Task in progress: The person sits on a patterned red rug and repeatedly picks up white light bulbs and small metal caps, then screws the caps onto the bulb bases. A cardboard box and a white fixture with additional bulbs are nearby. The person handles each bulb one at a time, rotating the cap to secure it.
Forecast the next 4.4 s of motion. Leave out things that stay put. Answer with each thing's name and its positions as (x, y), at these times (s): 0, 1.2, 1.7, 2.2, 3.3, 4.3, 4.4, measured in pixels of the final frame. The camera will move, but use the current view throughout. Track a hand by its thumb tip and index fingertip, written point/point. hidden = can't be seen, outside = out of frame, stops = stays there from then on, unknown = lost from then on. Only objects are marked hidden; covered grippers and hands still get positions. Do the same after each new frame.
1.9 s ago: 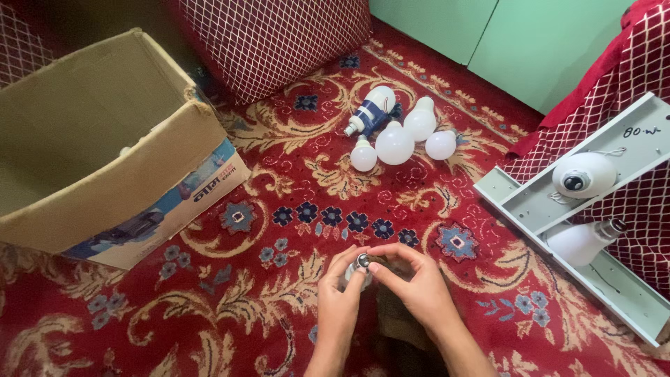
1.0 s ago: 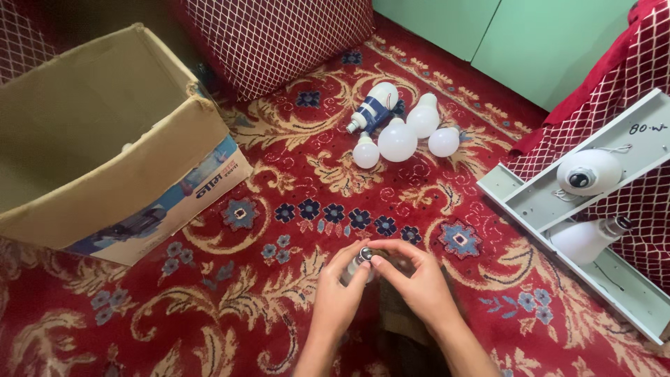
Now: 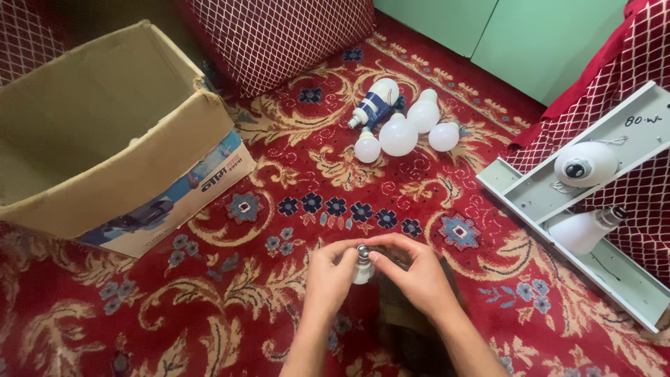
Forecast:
left hand: (355, 250)/(367, 244) (362, 262)/(362, 250) (362, 261)/(363, 253) (362, 256)/(364, 253) (359, 257)/(359, 254) (370, 259)/(365, 247) (371, 260)/(368, 247)
right hand: (373, 259)/(367, 244) (371, 266)/(368, 247) (371, 270)/(367, 249) (374, 271)/(370, 250) (368, 272)/(364, 252) (366, 264)/(374, 249) (367, 264)/(374, 250)

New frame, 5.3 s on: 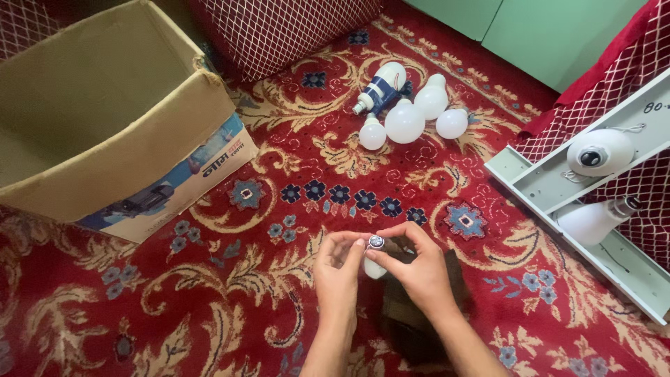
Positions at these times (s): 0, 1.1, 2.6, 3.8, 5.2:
white light bulb with metal cap: (375, 260) (379, 259) (383, 254) (361, 259) (365, 267)
dark brown cloth: (406, 297) (411, 297) (415, 293) (417, 295) (401, 284)
left hand: (361, 240)/(362, 234) (362, 238)/(369, 234) (354, 240)/(358, 238) (378, 259)/(366, 242) (380, 271)/(376, 244)
right hand: (371, 254)/(380, 237) (380, 253)/(382, 234) (386, 245)/(389, 228) (411, 248)/(411, 234) (382, 237)/(394, 236)

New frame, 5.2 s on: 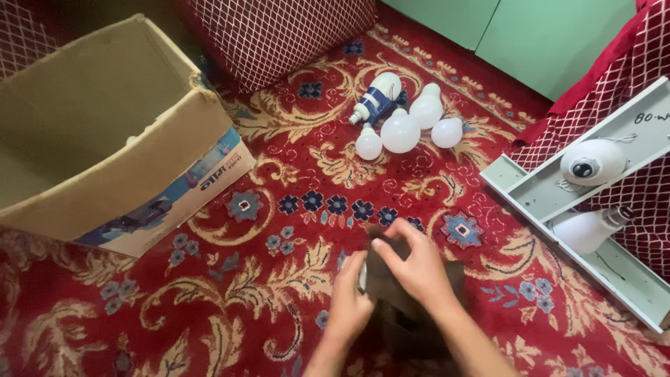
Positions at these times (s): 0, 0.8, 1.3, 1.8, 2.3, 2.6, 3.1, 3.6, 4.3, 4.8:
white light bulb with metal cap: (363, 276) (364, 276) (355, 271) (352, 273) (374, 267) (396, 268) (403, 268) (393, 253) (391, 252) (396, 250)
dark brown cloth: (400, 293) (396, 315) (393, 318) (413, 316) (389, 313) (406, 312) (419, 306) (417, 311) (408, 307) (416, 302)
left hand: (378, 280)/(375, 253) (381, 276)/(366, 256) (375, 269)/(360, 258) (348, 265)/(359, 255) (343, 247)/(356, 230) (380, 267)/(380, 246) (395, 269)/(396, 248) (384, 260)/(387, 239) (371, 244)/(369, 228) (376, 248)/(376, 233)
right hand: (380, 246)/(392, 245) (388, 262)/(382, 264) (385, 278)/(382, 274) (358, 303)/(369, 265) (413, 263)/(389, 254) (428, 245)/(396, 254) (414, 238)/(408, 237) (393, 255)/(397, 243) (387, 268)/(406, 242) (409, 244)/(420, 228)

